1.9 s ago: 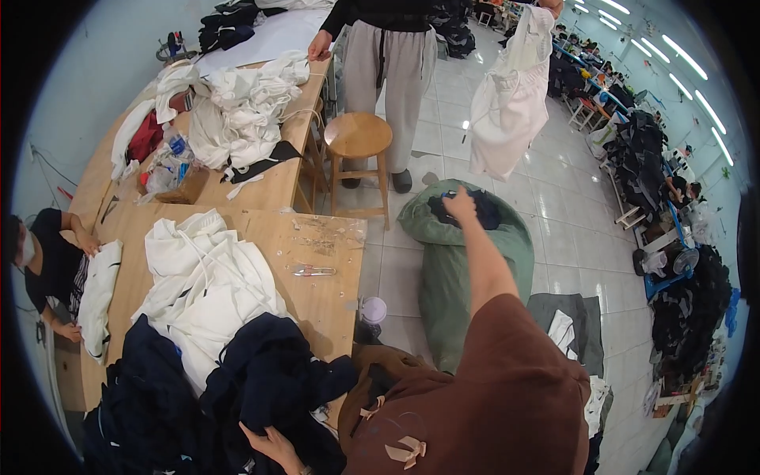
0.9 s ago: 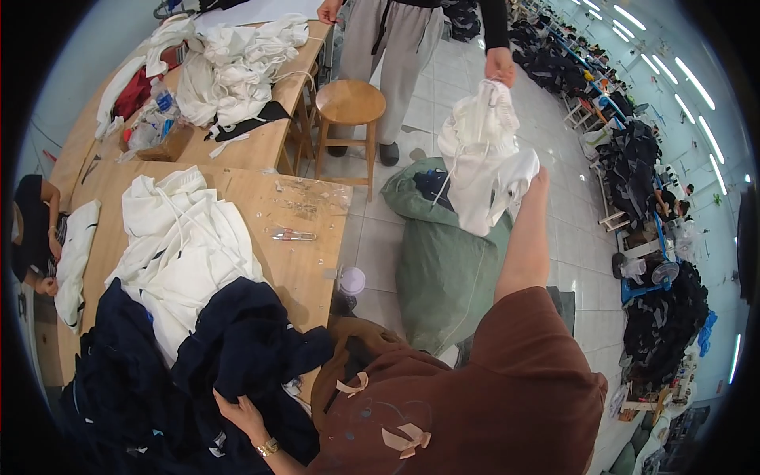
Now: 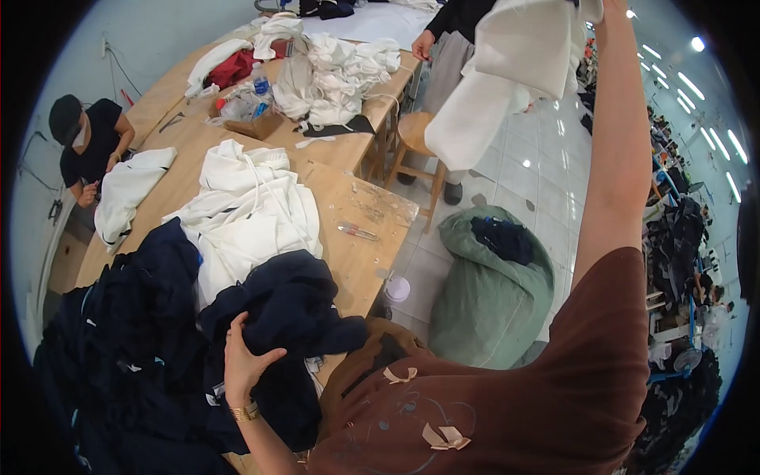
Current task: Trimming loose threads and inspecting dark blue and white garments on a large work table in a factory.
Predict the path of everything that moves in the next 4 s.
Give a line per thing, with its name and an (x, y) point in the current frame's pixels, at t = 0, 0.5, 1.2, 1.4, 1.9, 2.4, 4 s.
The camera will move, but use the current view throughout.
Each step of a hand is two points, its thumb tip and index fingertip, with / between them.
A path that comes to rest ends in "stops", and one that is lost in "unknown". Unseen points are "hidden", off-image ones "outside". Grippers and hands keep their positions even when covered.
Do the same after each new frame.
white drawstring pants: (505, 71) (229, 92) (93, 178) (222, 260) (230, 262) stops
navy garment with white marks: (279, 318) (279, 318) (279, 318) (279, 318) (281, 374) hidden hidden
left hand: (279, 351)/(242, 314) (249, 242)/(175, 211) unknown

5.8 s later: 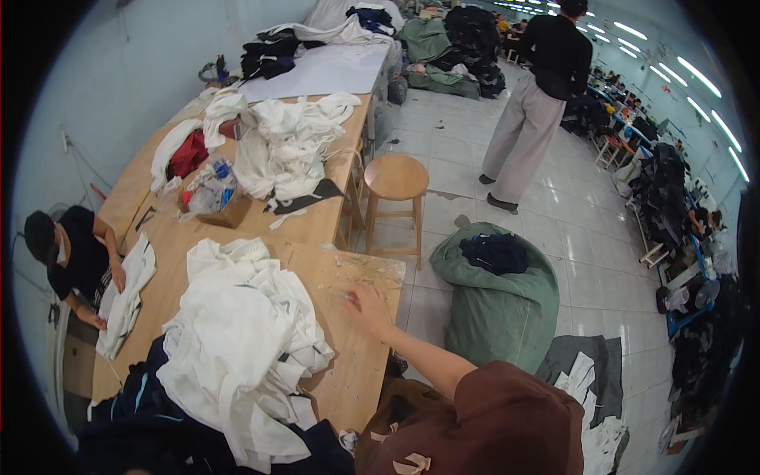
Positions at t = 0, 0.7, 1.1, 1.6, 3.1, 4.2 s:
red thread snips: (350, 297) (222, 452) (222, 456) (217, 450) hidden (258, 407)
navy pants with light blue stripes: hidden (211, 430) (210, 432) (211, 432) outside outside
right hand: (347, 304)/(351, 292) (274, 407)/(266, 389) (264, 408)/(258, 396) (265, 399)/(258, 382) (251, 240)/(232, 220) (279, 334)/(275, 330)

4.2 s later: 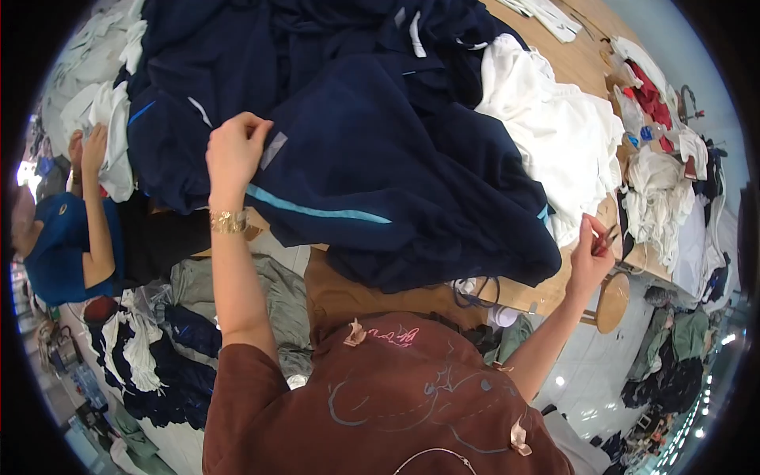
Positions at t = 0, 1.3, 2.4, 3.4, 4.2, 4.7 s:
red thread snips: (607, 239) (496, 257) (517, 184) (514, 234) (489, 181) (568, 238)
navy pants with light blue stripes: (392, 184) (422, 195) (399, 194) (404, 207) (407, 208) (439, 205)
left hand: (269, 123)/(260, 124) (418, 193)/(439, 197) (274, 164)/(306, 184) (342, 117)/(346, 125) (443, 208)/(444, 180) (429, 272)/(426, 253)
right hand: (585, 224)/(584, 218) (480, 236)/(486, 231) (491, 177)/(498, 175) (500, 226)/(504, 222) (481, 181)/(482, 188) (551, 226)/(551, 219)

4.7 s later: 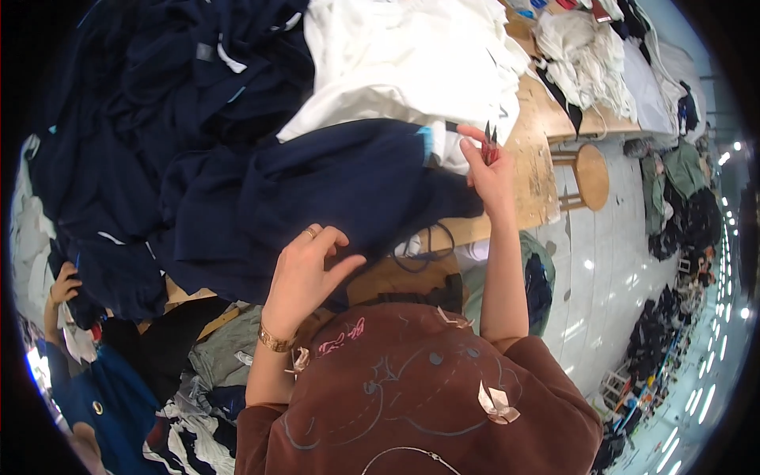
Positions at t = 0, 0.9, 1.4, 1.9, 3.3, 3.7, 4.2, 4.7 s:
red thread snips: (489, 145) (474, 219) (470, 205) (466, 191) (482, 212) (603, 219) (409, 218) (465, 205)
navy pants with light blue stripes: (327, 196) (319, 213) (316, 191) (332, 190) (328, 197) (337, 188) (320, 191) (313, 199)
left hand: (355, 262)/(340, 248) (123, 222)/(123, 218) (354, 269)/(341, 244) (294, 207)/(292, 208) (386, 262)/(382, 237) (375, 259)/(355, 221) (327, 255)/(310, 203) (302, 284)/(292, 232)
right hand: (463, 144)/(461, 136) (466, 235)/(471, 206) (528, 147)/(520, 139) (445, 196)/(452, 175) (463, 214)/(473, 221) (582, 241)/(566, 231) (386, 224)/(388, 205) (469, 197)/(476, 194)

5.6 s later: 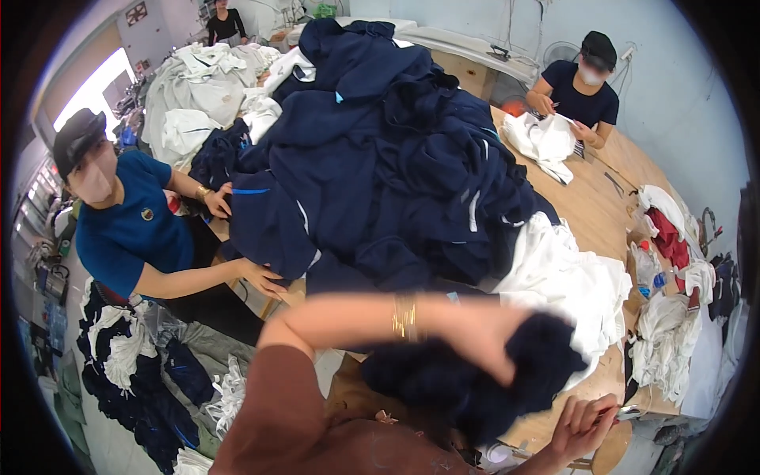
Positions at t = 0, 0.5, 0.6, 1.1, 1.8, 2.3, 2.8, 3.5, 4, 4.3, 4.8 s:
red thread snips: (623, 413) (599, 407) (594, 406) (575, 400) (581, 350) (696, 405) (696, 365) (469, 378) (494, 380) (502, 387) (483, 411)
navy pants with blue logo: (457, 226) (457, 226) (457, 226) (457, 212) (546, 213) (606, 247) (542, 223) (434, 283) (431, 291) stops
right hand: (615, 413)/(595, 415) (587, 402)/(580, 399) (578, 393)/(572, 390) (566, 390)/(561, 392) (550, 358)/(570, 296) (700, 365)/(708, 344) (697, 316)/(702, 310) (465, 376)/(467, 373) (492, 373)/(497, 372) (494, 379)/(498, 385) (496, 407)/(482, 408)

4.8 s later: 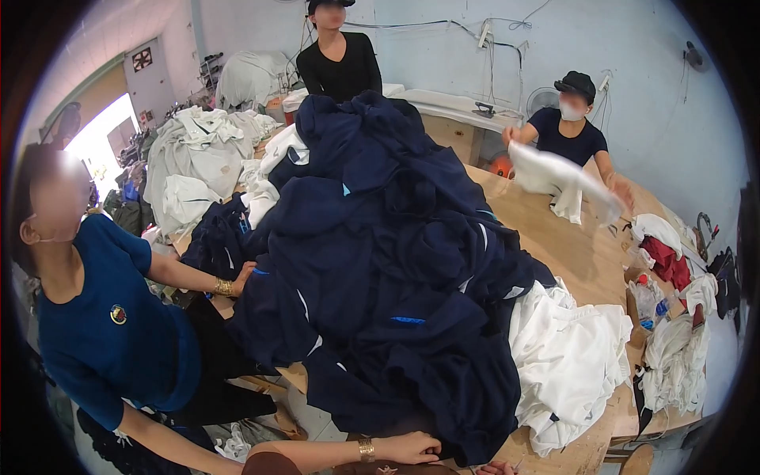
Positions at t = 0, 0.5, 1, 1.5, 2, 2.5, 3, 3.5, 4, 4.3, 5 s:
right hand: (506, 464)/(492, 466) (555, 467)/(552, 466) (561, 467)/(554, 469) (560, 467)/(550, 468) (558, 463)/(560, 462) (555, 464)/(562, 461) (555, 464)/(563, 462) (545, 463)/(545, 466) (545, 461)/(547, 462) stops

